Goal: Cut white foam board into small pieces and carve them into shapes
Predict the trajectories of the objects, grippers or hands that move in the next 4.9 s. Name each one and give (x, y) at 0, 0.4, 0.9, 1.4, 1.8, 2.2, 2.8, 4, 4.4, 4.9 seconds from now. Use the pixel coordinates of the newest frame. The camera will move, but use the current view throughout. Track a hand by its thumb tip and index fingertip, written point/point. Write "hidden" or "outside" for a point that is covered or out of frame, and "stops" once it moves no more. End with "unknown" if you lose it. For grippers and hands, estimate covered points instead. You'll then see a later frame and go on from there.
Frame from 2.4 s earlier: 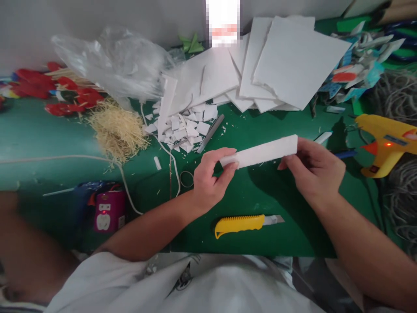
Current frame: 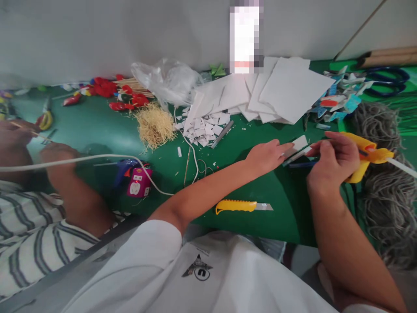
white foam board strip: (292, 148) (237, 132) (250, 150) (249, 160) (250, 159) (249, 161) (243, 161) (248, 160) stops
yellow utility knife: (242, 206) (242, 206) (242, 206) (244, 206) (245, 204) (216, 150) (217, 151) (230, 167) (236, 166) (235, 165)
left hand: (282, 154)/(290, 145) (232, 141)/(237, 129) (243, 157)/(248, 148) (244, 209)/(242, 194) (233, 206)/(239, 201) (220, 158)/(211, 149) (221, 157)/(216, 149) (221, 180)/(230, 163) (226, 184)/(236, 166) (226, 183)/(234, 165)
right hand: (320, 144)/(324, 138) (316, 144)/(319, 139) (300, 146)/(298, 142) (255, 164)/(250, 158) (257, 164)/(251, 156) (254, 167)/(252, 156) (245, 165)/(242, 157) (246, 164)/(248, 160) stops

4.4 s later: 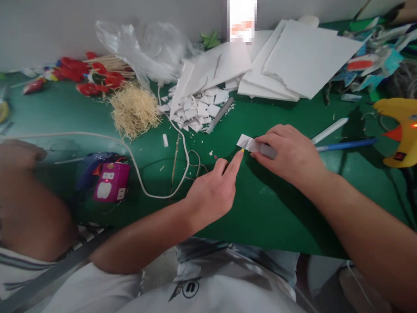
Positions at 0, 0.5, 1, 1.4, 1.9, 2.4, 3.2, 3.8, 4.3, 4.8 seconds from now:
yellow utility knife: (241, 154) (240, 152) (241, 153) (243, 155) (243, 153) (240, 158) (236, 174) (237, 193) stops
left hand: (229, 178)/(241, 154) (229, 177)/(238, 152) (230, 179)/(239, 153) (232, 178)/(241, 153) (230, 180)/(240, 152) (223, 188)/(237, 160) (224, 206)/(238, 177) (255, 141)/(243, 144) (250, 141)/(248, 148) (248, 158)/(245, 130)
right hand: (254, 150)/(255, 146) (254, 150)/(253, 143) (253, 150)/(253, 145) (253, 151)/(253, 146) (253, 150)/(256, 149) (253, 150)/(255, 150) (254, 150)/(255, 146) (259, 151)/(251, 140) stops

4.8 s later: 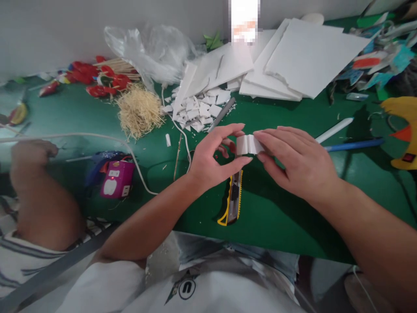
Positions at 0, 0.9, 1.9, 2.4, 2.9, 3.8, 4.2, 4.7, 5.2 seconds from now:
white foam board strip: (253, 145) (261, 138) (269, 149) (266, 152) (256, 155) stops
yellow utility knife: (233, 196) (233, 196) (231, 199) (227, 163) (238, 157) (235, 168) (236, 168) (238, 166) (239, 165)
small white foam square: hidden (232, 141) (225, 136) stops
left hand: (247, 157)/(245, 129) (236, 148)/(236, 133) (239, 190)/(227, 172) (217, 177)/(222, 161) (228, 177)/(241, 157) (232, 180)/(242, 161) (230, 181)/(241, 161) stops
right hand: (260, 154)/(249, 138) (266, 149)/(257, 134) (271, 153)/(268, 144) (264, 157)/(265, 150) (260, 161)/(256, 152) (257, 160)/(255, 155) stops

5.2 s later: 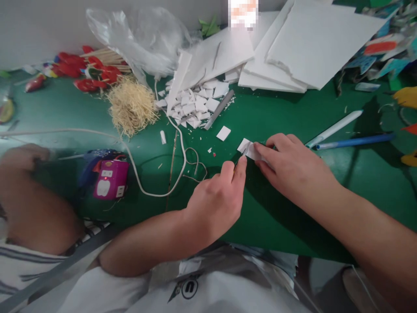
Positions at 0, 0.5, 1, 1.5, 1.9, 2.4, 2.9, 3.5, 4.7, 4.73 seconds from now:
white foam board strip: (255, 152) (254, 151) (253, 152) (263, 146) (251, 149) (253, 151) (255, 151) (255, 151) (277, 146) (278, 146)
yellow utility knife: (238, 164) (236, 168) (234, 173) (228, 198) (228, 198) (228, 198) (228, 198) (228, 198) (230, 185) (227, 181)
left hand: (229, 183)/(242, 158) (221, 190)/(236, 165) (218, 197)/(233, 175) (242, 160)/(233, 157) (250, 141)/(233, 149) (248, 142)/(237, 151) (252, 148)/(243, 154) (255, 155)/(239, 153) (224, 192)/(223, 185) (223, 188)/(223, 181)
right hand: (259, 156)/(256, 151) (260, 157)/(256, 152) (260, 157)/(256, 154) (268, 150)/(255, 129) (264, 155)/(246, 135) (262, 158)/(243, 133) (269, 152)/(247, 132) (268, 149)/(254, 139) (272, 150)/(272, 132) (275, 149)/(275, 135)

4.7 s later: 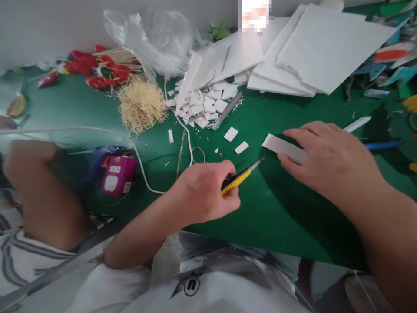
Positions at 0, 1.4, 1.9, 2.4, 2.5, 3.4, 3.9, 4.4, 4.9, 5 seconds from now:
white foam board strip: (285, 149) (270, 159) stops
yellow utility knife: (236, 181) (249, 162) (251, 163) (255, 163) (256, 163) (257, 162) (259, 162) (257, 164) (249, 173) (248, 177)
left hand: (230, 188)/(229, 181) (235, 177)/(244, 167) (238, 181)/(248, 167) (242, 185)/(252, 168) (243, 185)/(252, 167) (242, 183)/(252, 165) (244, 183)/(253, 165) (234, 190)/(251, 169) (228, 200)/(245, 179) (228, 203)/(243, 182)
right hand: (282, 152)/(282, 137) (270, 164)/(271, 161) (270, 163)/(271, 163) stops

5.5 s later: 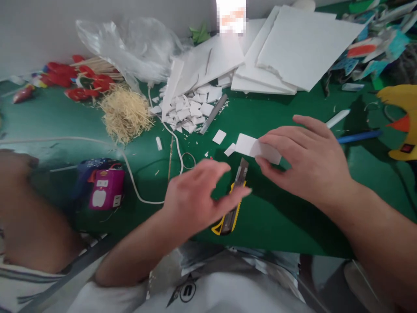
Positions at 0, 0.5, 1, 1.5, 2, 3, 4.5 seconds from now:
white foam board strip: (258, 149) (249, 155) (251, 159) (266, 156) (265, 158) (265, 153) (258, 156)
yellow utility knife: (233, 200) (233, 200) (233, 200) (233, 200) (233, 200) (231, 176) (243, 168)
small white foam square: hidden hidden hidden (218, 138) (223, 145) stops
left hand: (245, 185)/(231, 171) (244, 152)/(236, 155) (253, 164)/(241, 159) (217, 142)/(219, 134) (220, 148)/(217, 150) (219, 189)/(233, 165) (239, 187)/(247, 166)
right hand: (262, 153)/(257, 148) (256, 160)/(246, 152) (256, 161)/(244, 153) (261, 157)/(255, 148) (262, 161)/(256, 144) (267, 155)/(274, 159) (260, 159)/(265, 161)

